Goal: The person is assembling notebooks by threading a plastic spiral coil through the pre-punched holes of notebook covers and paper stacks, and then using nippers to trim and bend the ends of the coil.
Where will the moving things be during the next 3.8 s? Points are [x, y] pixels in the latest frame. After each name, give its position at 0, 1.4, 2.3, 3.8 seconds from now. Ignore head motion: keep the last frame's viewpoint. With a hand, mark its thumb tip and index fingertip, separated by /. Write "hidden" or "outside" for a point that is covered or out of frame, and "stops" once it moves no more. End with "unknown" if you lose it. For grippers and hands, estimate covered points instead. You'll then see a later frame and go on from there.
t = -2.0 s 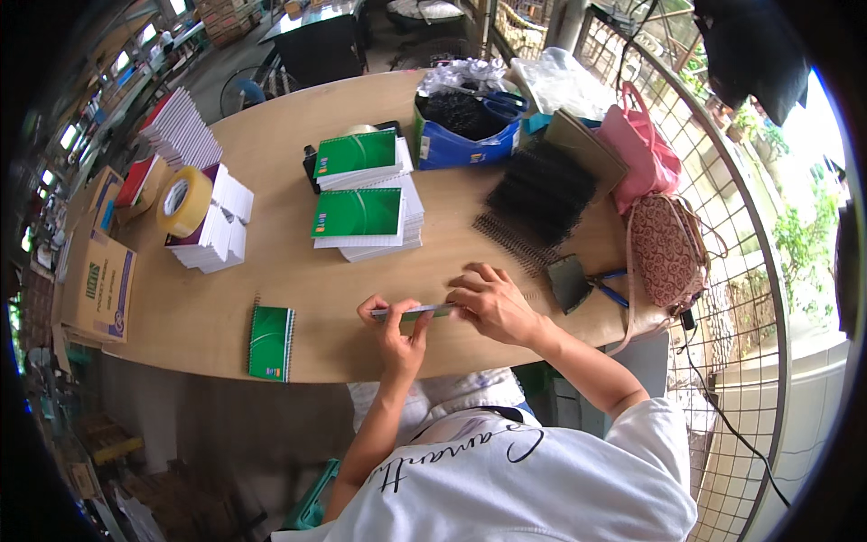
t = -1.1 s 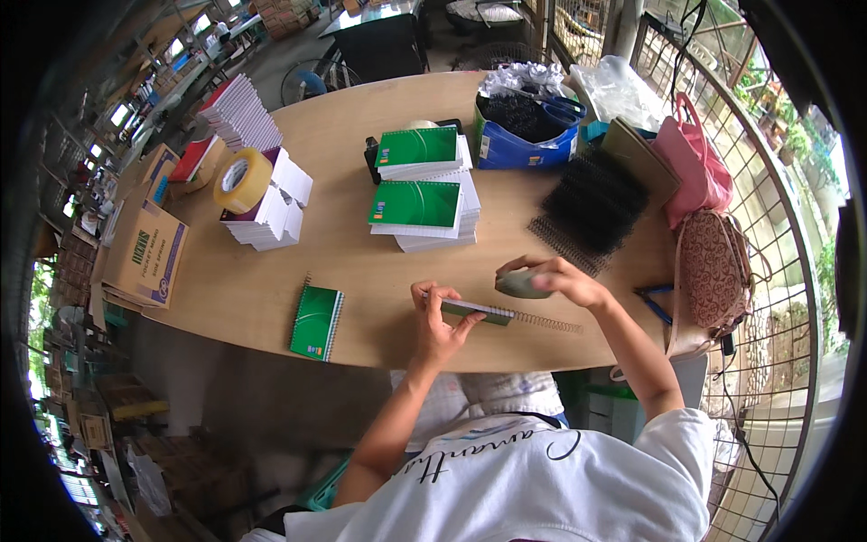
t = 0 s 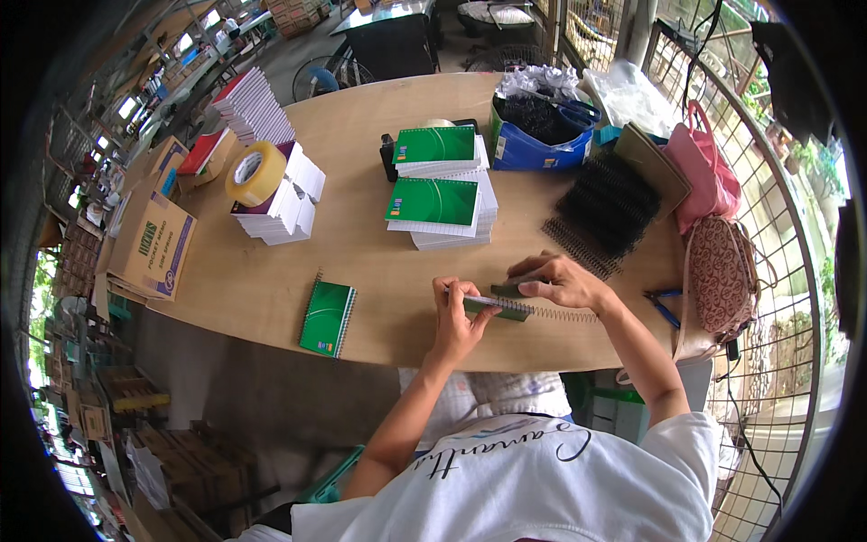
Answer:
green notebook: [496, 309] [483, 317] [497, 310] [390, 375]
dark green rubber pad: [515, 289] [505, 296] [494, 281] [491, 269]
blue-handled nippers: [661, 301] [661, 301] [661, 301] [458, 302]
black spiral coil: [549, 313] [519, 320] [521, 301] [457, 300]
left hand: [502, 309]/[473, 293] [468, 297]/[461, 289] [480, 297]/[463, 275] [452, 306]/[393, 262]
right hand: [538, 287]/[514, 292] [520, 289]/[513, 293] [505, 283]/[495, 272] [468, 309]/[468, 279]

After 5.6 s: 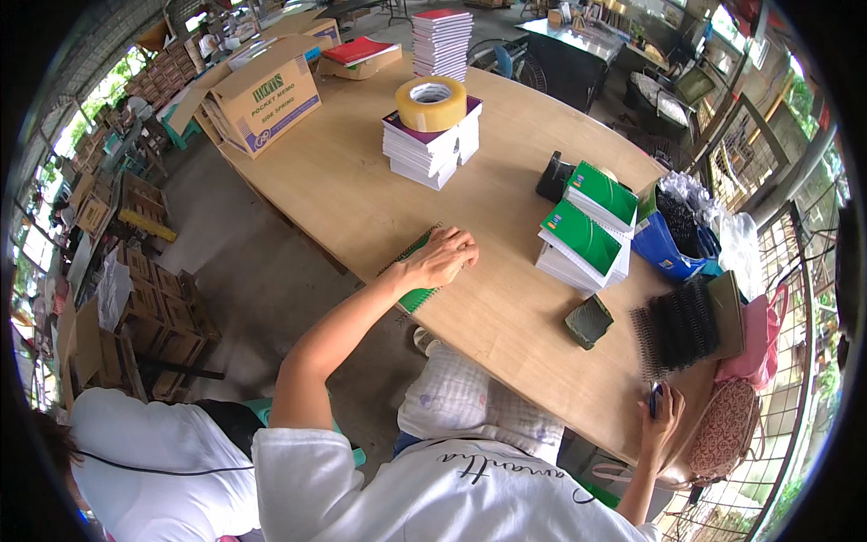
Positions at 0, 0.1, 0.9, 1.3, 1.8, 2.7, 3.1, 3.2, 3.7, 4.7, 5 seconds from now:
green notebook: [583, 237] [583, 237] [583, 237] [583, 237] [581, 233] [587, 220] [579, 214] [579, 217] [598, 274] [564, 346] [567, 348]
black spiral coil: hidden hidden hidden hidden hidden hidden hidden hidden hidden [649, 328] [608, 356]
left hand: [453, 262]/[464, 258] [462, 256]/[473, 247] [552, 214]/[535, 202] [573, 269]/[599, 251] [566, 254]/[589, 240] [568, 207]/[571, 198] [553, 222]/[545, 213] [552, 218]/[546, 211] [554, 261]/[554, 242] [555, 340]/[550, 327] [558, 345]/[551, 333]
right hand: [641, 405]/[665, 384] [644, 411]/[668, 389] [566, 347]/[588, 308] [633, 264]/[633, 263] [617, 307]/[617, 303] [577, 262]/[600, 235] [578, 259]/[599, 234] [580, 261]/[600, 235] [612, 313]/[639, 283] [656, 326]/[662, 316] [606, 361]/[603, 348]

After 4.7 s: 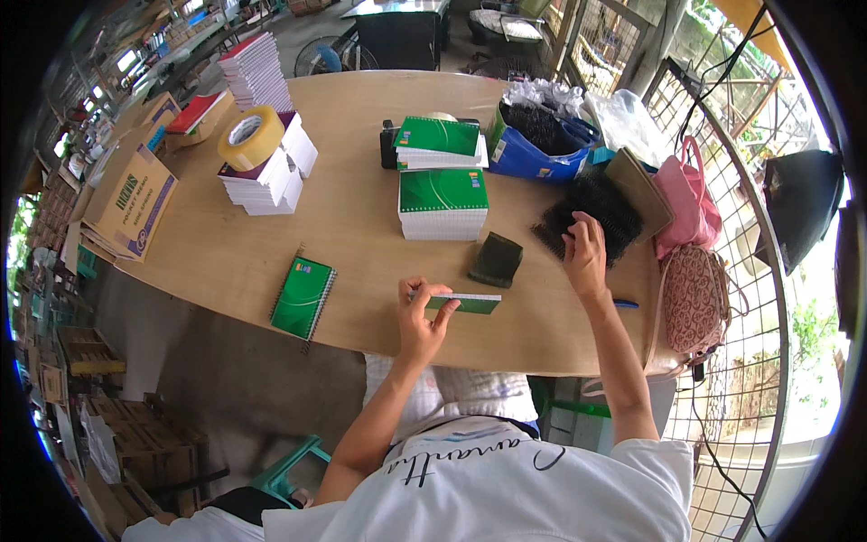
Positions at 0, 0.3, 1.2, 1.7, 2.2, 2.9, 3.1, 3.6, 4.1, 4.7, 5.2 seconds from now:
green notebook: [463, 304] [468, 305] [465, 307] [471, 307] [476, 308] [482, 312] [477, 312] [489, 309] [475, 308] [481, 319] [463, 334]
dark green rubber pad: [496, 260] [496, 260] [496, 260] [495, 260] [518, 281] [508, 271] [501, 285] [497, 274] [476, 282] stops
blue-handled nippers: [622, 305] [622, 305] [622, 305] [622, 305] [622, 305] [622, 305] [622, 305] [622, 305] [622, 305] [571, 304] [490, 272]
black spiral coil: [559, 244] [524, 290] [513, 305] [528, 309] [524, 319] [517, 324] [492, 322] [501, 306] [483, 294] [489, 303] [479, 318]
left hand: [459, 300]/[447, 290] [464, 303]/[451, 295] [460, 305]/[446, 298] [475, 313]/[448, 298] [480, 313]/[449, 291] [477, 310]/[452, 285] [444, 301]/[439, 290] [453, 300]/[444, 276] [444, 300]/[425, 261] [454, 300]/[410, 247] [442, 305]/[394, 246]
right hand: [567, 238]/[567, 227] [525, 296]/[514, 286] [507, 308]/[505, 296] [496, 278]/[497, 250] [533, 302]/[511, 296] [512, 290]/[499, 278] [507, 306]/[491, 295] [498, 293]/[482, 285] [541, 291]/[543, 266] [567, 321]/[579, 289] [491, 299]/[470, 280]

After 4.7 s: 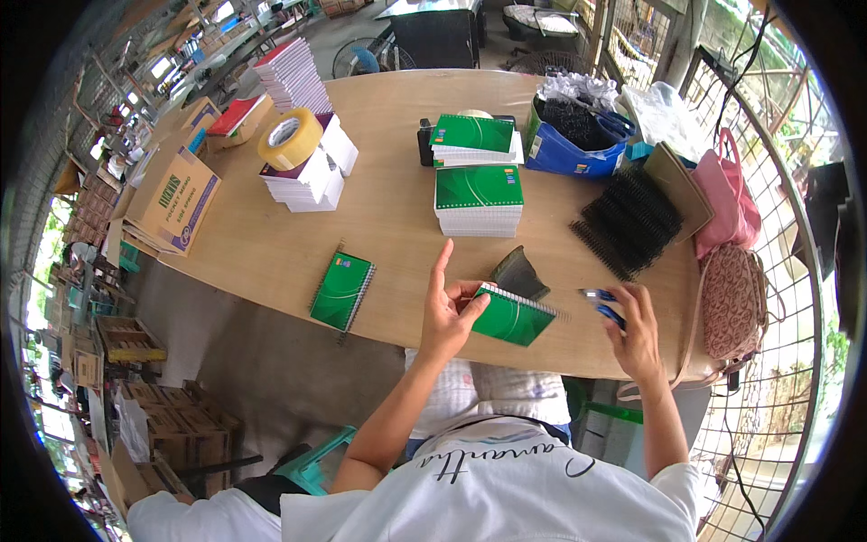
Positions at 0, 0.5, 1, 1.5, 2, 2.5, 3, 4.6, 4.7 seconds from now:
green notebook: [511, 316] [495, 329] [488, 332] [430, 287] [343, 291] [338, 281] stops
green notebook: [478, 186] [478, 186] [478, 186] [478, 186] [478, 186] [478, 186] [494, 183] [495, 221] [489, 226]
stack of unbound green notebooks: [478, 201] [478, 201] [478, 201] [478, 201] [478, 201] [478, 201] [492, 200] [496, 234] [490, 235]
dark green rubber pad: [519, 274] [519, 274] [519, 274] [519, 274] [519, 274] [519, 274] [536, 275] [551, 284] [551, 284]
blue-handled nippers: [606, 304] [521, 269] [514, 262] [550, 272] [604, 335] [641, 308] stops
black spiral coil: [524, 301] [513, 316] [506, 319] [422, 260] [361, 297] hidden hidden [360, 297] [360, 297]
left hand: [489, 297]/[447, 244] [476, 301]/[430, 242] [470, 305]/[429, 246] [382, 291]/[369, 266] [321, 307]/[307, 293] [480, 216]/[498, 182] [473, 210]/[494, 189] [455, 239]/[485, 229] [462, 246]/[481, 236]
right hand: [602, 322]/[615, 289] [524, 297]/[503, 277] [525, 293]/[497, 271] [547, 295]/[549, 264] [609, 344]/[612, 318] [643, 330]/[652, 299] [526, 310]/[525, 283] [503, 198]/[487, 211] [496, 198]/[483, 210]

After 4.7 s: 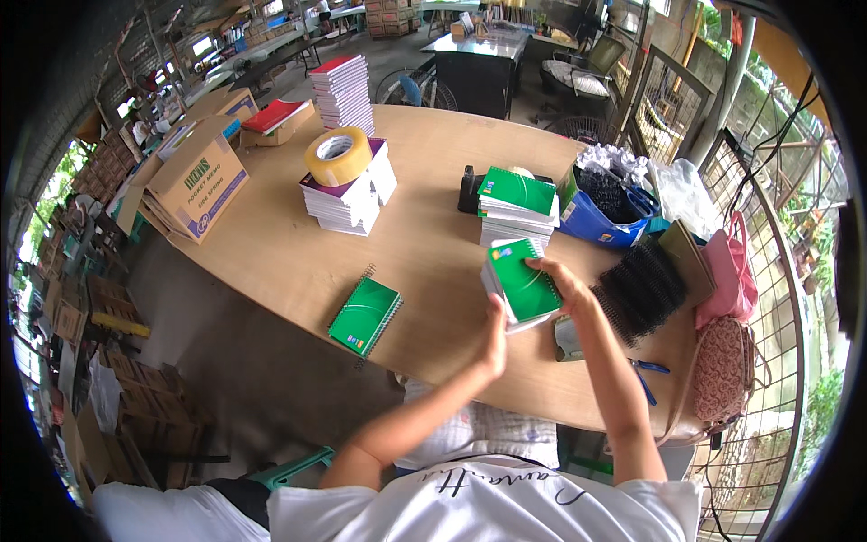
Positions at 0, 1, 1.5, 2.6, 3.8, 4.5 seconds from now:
green notebook: [523, 280] [528, 241] [528, 243] [528, 311] [525, 333] [524, 335]
stack of unbound green notebooks: [522, 289] [537, 258] stops
dark green rubber pad: [568, 340] [573, 332] [644, 374] [653, 375] stops
left hand: [494, 294]/[508, 287] [527, 277]/[543, 235] [521, 265]/[540, 248] [494, 307]/[496, 276] [518, 330]/[512, 322] [519, 331]/[510, 322]
right hand: [532, 255]/[515, 264] [553, 357]/[566, 320] [625, 402]/[639, 354] [559, 318]/[559, 306] [573, 340]/[567, 330] [567, 347]/[565, 338]

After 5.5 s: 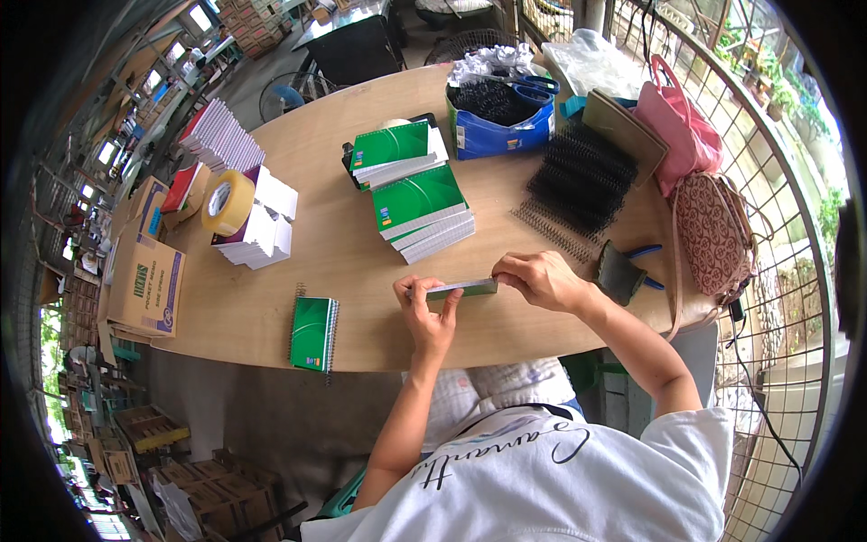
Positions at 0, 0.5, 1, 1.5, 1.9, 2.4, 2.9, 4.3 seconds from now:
green notebook: [459, 290] [451, 299] [464, 304] [470, 311] [471, 311] [471, 309] stops
dark green rubber pad: [619, 274] [619, 274] [581, 262] [512, 287] [515, 288] [512, 276] [508, 290] [498, 279]
black spiral coil: [504, 282] [506, 292] [541, 311] [540, 318] [537, 322] [524, 309] [532, 323] [523, 307]
left hand: [467, 291]/[440, 286] [463, 302]/[437, 297] [474, 309]/[437, 295] [484, 313]/[444, 293] [488, 313]/[446, 293] [488, 312]/[447, 298] [483, 310]/[448, 295] [442, 299]/[434, 292]
right hand: [503, 286]/[499, 273] [519, 274]/[527, 251] [578, 268]/[577, 239] [510, 278]/[500, 283] [516, 280]/[507, 288] [524, 272]/[507, 290] [517, 280]/[506, 287] [498, 273]/[486, 281]

